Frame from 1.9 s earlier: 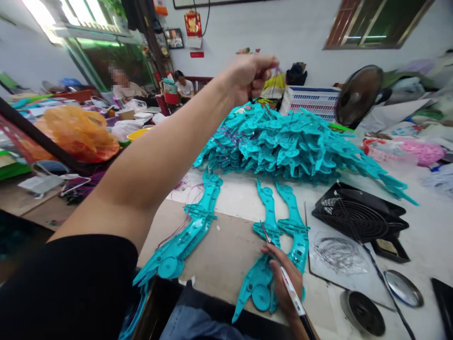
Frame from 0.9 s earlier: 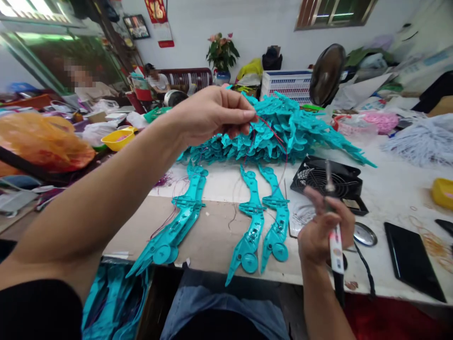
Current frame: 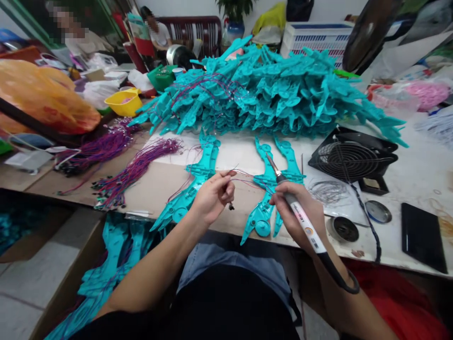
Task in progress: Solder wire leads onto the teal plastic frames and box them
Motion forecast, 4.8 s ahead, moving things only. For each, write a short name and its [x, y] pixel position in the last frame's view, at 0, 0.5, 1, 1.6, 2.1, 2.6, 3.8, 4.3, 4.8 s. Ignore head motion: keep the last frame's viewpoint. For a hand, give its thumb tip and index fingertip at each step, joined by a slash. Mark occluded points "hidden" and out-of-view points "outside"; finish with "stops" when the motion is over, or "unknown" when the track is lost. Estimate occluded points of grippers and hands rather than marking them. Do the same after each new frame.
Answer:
white soldering iron: [303, 219] [286, 222] [287, 182] [286, 199] [293, 200] [291, 213] [339, 252] [316, 246] [315, 251]
red and purple wire lead: [244, 177] [241, 187] [253, 188] [255, 172] [261, 173] [268, 175] [258, 166] stops
left hand: [235, 174]/[236, 175] [235, 179]/[235, 180] [249, 206]/[244, 208] [265, 190]/[260, 193] [262, 192]/[261, 194] [271, 198]/[264, 198] [267, 200]/[264, 201] stops
right hand: [275, 195]/[276, 188] [265, 206]/[262, 200] [268, 172]/[265, 169] [267, 191]/[272, 184] [269, 189]/[274, 181] [273, 197]/[275, 190] [310, 224]/[304, 220] [290, 222]/[285, 219] [288, 225]/[285, 221]

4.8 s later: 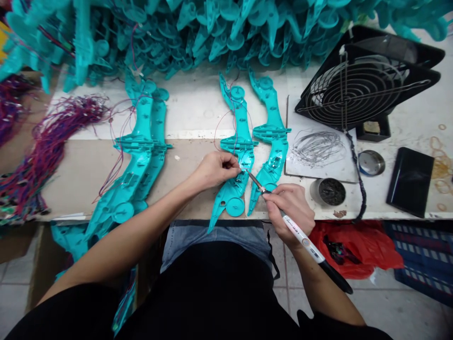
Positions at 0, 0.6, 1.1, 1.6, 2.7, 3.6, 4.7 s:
white soldering iron: [299, 234] [306, 236] [286, 203] [270, 187] [293, 222] [293, 240] [307, 233]
red and purple wire lead: [224, 120] [224, 119] [225, 118] [224, 118] [232, 132] stops
left hand: [238, 171]/[236, 173] [239, 172]/[236, 173] [239, 171]/[237, 173] [237, 171]/[238, 173] [230, 176]/[232, 177] [231, 179]/[232, 183] [231, 181]/[232, 183]
right hand: [267, 201]/[262, 198] [276, 202]/[271, 195] [264, 178]/[263, 167] [255, 169]/[251, 157] [267, 203]/[259, 177] [261, 210]/[253, 204] [274, 198]/[269, 188]

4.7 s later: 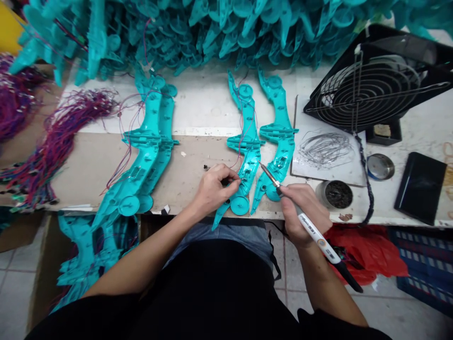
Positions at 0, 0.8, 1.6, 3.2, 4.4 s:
white soldering iron: [315, 234] [301, 191] [287, 181] hidden [286, 191]
teal plastic bow frame: [249, 149] [250, 150] [174, 138] [162, 147] [162, 147]
left hand: [236, 179]/[238, 182] [251, 168]/[239, 147] [167, 189]/[166, 153] outside unknown
right hand: [281, 198]/[277, 188] [289, 168]/[293, 152] [273, 168]/[278, 148] unknown

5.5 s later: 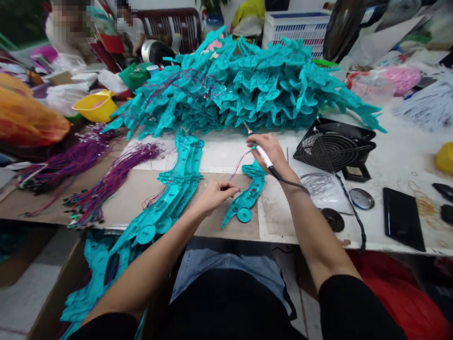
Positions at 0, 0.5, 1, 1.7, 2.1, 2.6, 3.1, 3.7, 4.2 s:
white soldering iron: [263, 156] [273, 200] [325, 233] [341, 241] [309, 247] [300, 248] [297, 249] [277, 204] [275, 203]
red and purple wire lead: [241, 161] [243, 166] [250, 164] [254, 165] [252, 164] [251, 164] stops
left hand: [243, 191]/[238, 194] [245, 189]/[243, 192] [245, 192]/[239, 195] [256, 198]/[246, 201] [255, 198]/[247, 199] [252, 199]/[247, 199] [252, 198]/[246, 199] [252, 198]/[246, 199] [254, 195]/[251, 194]
right hand: [255, 151]/[250, 144] [253, 188]/[256, 178] [301, 206]/[299, 197] [315, 214]/[309, 210] [284, 224]/[279, 214] [274, 225]/[270, 216] [276, 226]/[273, 216] [261, 192]/[261, 179] [260, 190]/[257, 180]

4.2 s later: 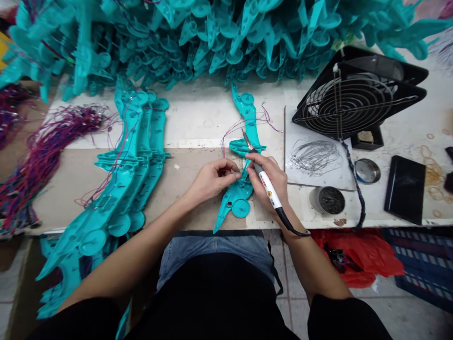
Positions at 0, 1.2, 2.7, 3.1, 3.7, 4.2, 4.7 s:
white soldering iron: [268, 187] [307, 237] [308, 241] [307, 243] [313, 239] [316, 243] [319, 242]
red and purple wire lead: [233, 128] [239, 125] [245, 125] [244, 125] [246, 126] [248, 125] [256, 125]
left hand: [242, 176]/[237, 173] [247, 173]/[244, 175] [250, 175]/[247, 176] [249, 174]/[247, 176] [251, 176]/[248, 177] [251, 177]/[247, 178] [246, 204]/[230, 163]
right hand: [249, 168]/[244, 155] [278, 204]/[271, 199] [281, 206]/[275, 202] [279, 207]/[273, 203] [289, 205]/[284, 201] [291, 205]/[284, 201] [296, 205]/[290, 200]

